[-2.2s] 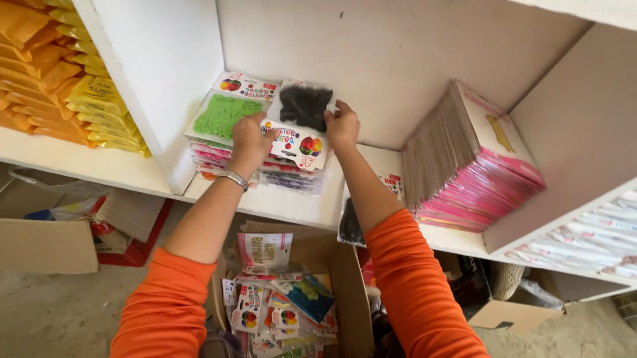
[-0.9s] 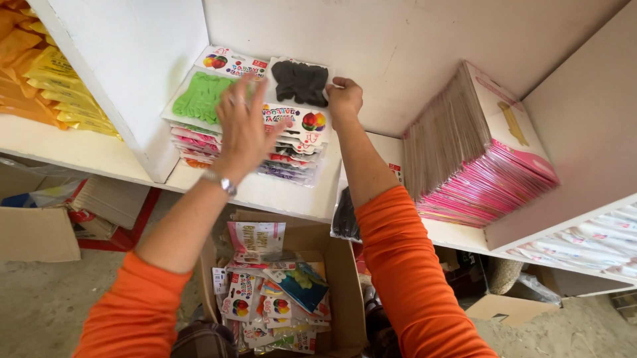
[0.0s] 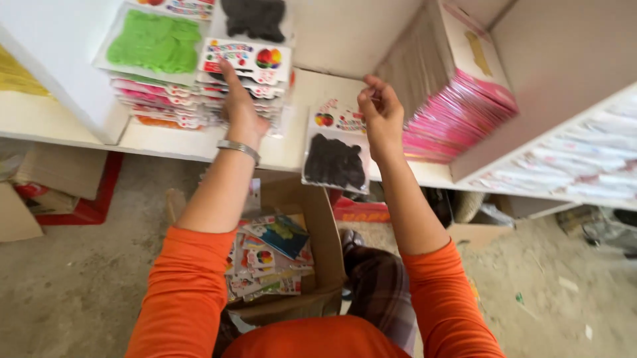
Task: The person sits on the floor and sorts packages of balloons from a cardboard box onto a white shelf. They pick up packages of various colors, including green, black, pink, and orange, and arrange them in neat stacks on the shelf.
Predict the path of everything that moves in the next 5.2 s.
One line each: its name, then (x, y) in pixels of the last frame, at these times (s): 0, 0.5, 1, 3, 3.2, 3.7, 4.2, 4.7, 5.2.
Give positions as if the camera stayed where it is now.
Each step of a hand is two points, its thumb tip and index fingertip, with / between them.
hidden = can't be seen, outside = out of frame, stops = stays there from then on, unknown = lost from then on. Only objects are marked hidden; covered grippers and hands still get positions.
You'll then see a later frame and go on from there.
black balloon pack: (336, 148) (336, 157) (345, 171) (249, 80) hidden hidden hidden hidden hidden
teal party pack: (283, 235) (283, 235) (283, 235) (283, 235) (283, 235) (294, 238) (294, 239) (285, 217) (287, 213)
orange balloon pack: (273, 260) (273, 260) (273, 260) (273, 260) (273, 260) (273, 260) (273, 260) (273, 260) (287, 247)
left hand: (219, 62)/(254, 66) (312, 166)/(304, 166) (319, 160)/(311, 131) (212, 92)/(197, 101) (244, 165)/(244, 166) (245, 261)/(244, 260) (264, 263)/(261, 266) (273, 237)/(276, 236) (275, 270)/(271, 270)
right hand: (359, 93)/(363, 79) (358, 179)/(367, 173) (375, 169)/(383, 156) (345, 62)/(343, 66) (389, 165)/(372, 149) (306, 265)/(312, 253) (307, 261)/(309, 249) (308, 238)/(308, 230) (307, 269)/(304, 236)

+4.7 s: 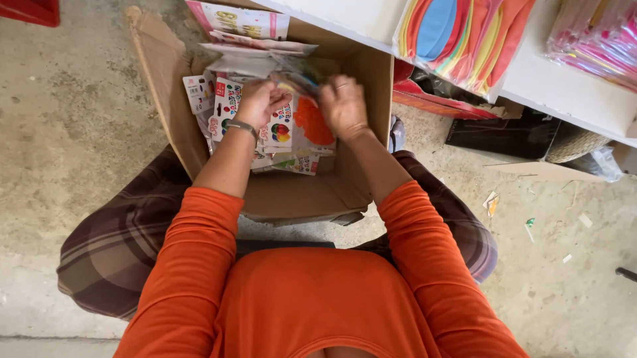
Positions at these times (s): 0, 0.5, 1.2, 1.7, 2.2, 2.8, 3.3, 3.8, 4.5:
magenta balloon pack: hidden hidden (296, 129) (296, 129) (304, 141) (321, 201) (296, 201) (318, 171) (306, 165)
orange balloon pack: (302, 123) (297, 120) (304, 91) (310, 98) (313, 108) hidden hidden hidden hidden
left hand: (275, 83)/(279, 82) (271, 125)/(266, 124) (252, 128)/(246, 126) (275, 129)/(255, 105) (285, 129)/(278, 119) (327, 127)/(332, 104) (149, 82)/(113, 27) (173, 92)/(135, 15) (165, 84)/(118, 12)
right hand: (323, 99)/(325, 87) (313, 140)/(318, 93) (319, 91)/(326, 93) (323, 101)/(327, 102) (329, 108)/(333, 108) (327, 125)/(322, 124) (427, 116)/(392, 89) (422, 103)/(412, 59) (415, 111)/(415, 43)

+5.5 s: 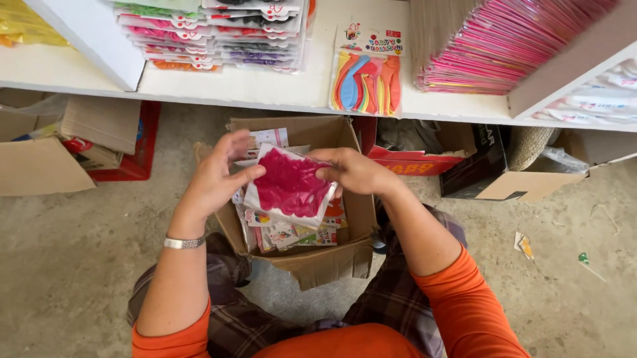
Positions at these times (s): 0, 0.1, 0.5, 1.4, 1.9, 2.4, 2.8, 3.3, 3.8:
magenta balloon pack: (290, 187) (285, 194) (285, 189) (218, 161) (145, 130) (147, 132) (145, 134) (143, 137) (145, 139)
left hand: (261, 169)/(250, 139) (260, 165)/(259, 153) (264, 164)/(263, 161) (192, 129)/(185, 119) (124, 108)/(104, 98) (126, 109)/(106, 100) (126, 111)/(107, 102) (125, 113)/(108, 104) (127, 113)/(111, 105)
right hand: (318, 174)/(300, 160) (316, 174)/(299, 157) (317, 167)/(301, 148) (256, 103)/(253, 96) (220, 27)/(218, 19) (201, 22)/outside (209, 49)/(209, 29) (215, 48)/(216, 29) (203, 31)/(212, 11)

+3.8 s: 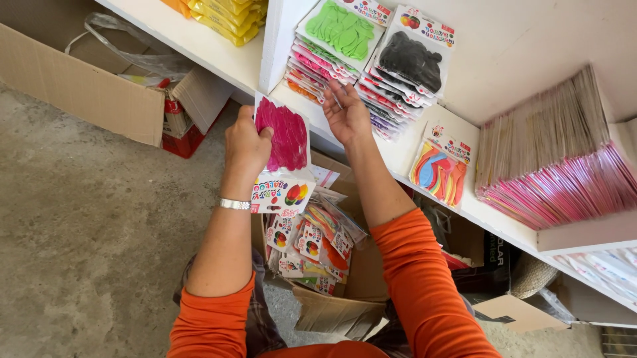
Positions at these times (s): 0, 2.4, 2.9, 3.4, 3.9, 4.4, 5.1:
magenta balloon pack: (282, 156) (283, 158) (287, 125) (300, 127) (285, 140) (330, 203) (335, 185)
stack of balloon packs with green pack on top: (338, 32) hidden (594, 174) (524, 169) (529, 179) (520, 181) (520, 179)
left hand: (270, 127)/(260, 116) (273, 132)/(263, 117) (255, 130)/(235, 117) (264, 139)/(244, 126) (266, 149)/(264, 133) (318, 179)/(314, 165) (318, 165)/(315, 153)

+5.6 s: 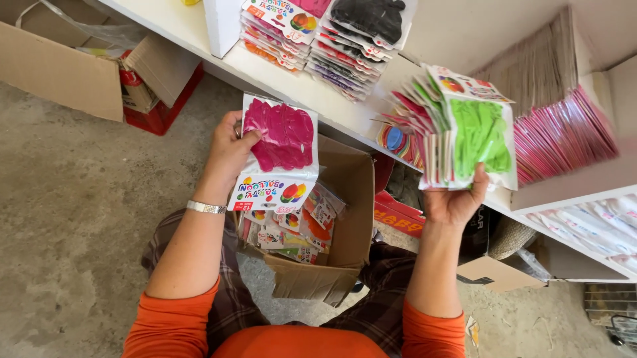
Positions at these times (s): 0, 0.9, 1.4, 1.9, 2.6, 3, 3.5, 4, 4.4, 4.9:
black balloon pack: (371, 10) (371, 10) (371, 10) (371, 10) (371, 10) (371, 10) outside outside outside outside
magenta balloon pack: (278, 154) (287, 149) (277, 156) (252, 136) (372, 191) (417, 156) stops
stack of balloon packs with green pack on top: (461, 129) (468, 133) outside outside (552, 133) (623, 187) (625, 190) outside (625, 190) (566, 152)
left hand: (260, 131)/(256, 117) (266, 121)/(241, 78) (282, 135)/(288, 103) (278, 129)/(276, 98) (359, 132)/(371, 135) (367, 100)/(365, 66) outside unknown
right hand: (484, 166)/(474, 140) (491, 179)/(477, 154) outside outside (577, 211)/(564, 168) (615, 288)/(611, 239) (614, 283)/(620, 233) (613, 291)/(618, 247) (608, 283)/(615, 235) (584, 233)/(571, 202)

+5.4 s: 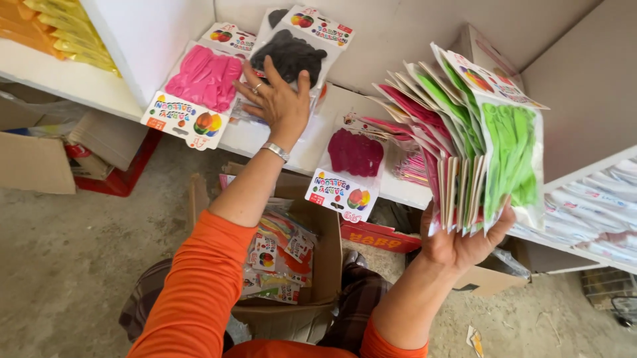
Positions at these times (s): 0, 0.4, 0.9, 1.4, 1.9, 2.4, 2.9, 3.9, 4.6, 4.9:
magenta balloon pack: (349, 170) (349, 170) (349, 170) (349, 170) (349, 170) (349, 170) (349, 170) (349, 170) (288, 115) hidden
stack of balloon packs with green pack on top: (478, 141) (462, 149) (471, 145) (458, 139) (362, 154) (328, 176) (399, 166) (505, 165) (533, 166) (533, 153)
pink balloon pack: (197, 92) (197, 94) (205, 98) (342, 277) (280, 277) hidden hidden hidden hidden hidden
left hand: (303, 75)/(264, 58) (175, 109)/(133, 91) (166, 105)/(160, 102) (299, 251)/(309, 218) (303, 232)/(298, 191) (260, 218)/(307, 170) (370, 191)/(380, 153) (332, 219)/(326, 180) (258, 82)/(253, 74) unknown
right hand: (511, 203)/(491, 185) (502, 205)/(483, 175) (509, 209)/(486, 167) (487, 188)/(470, 157) (403, 186)/(383, 162) (381, 215)/(370, 185) (442, 215)/(425, 181) (506, 221)/(493, 184) (583, 253)/(562, 204) (555, 231)/(539, 208)

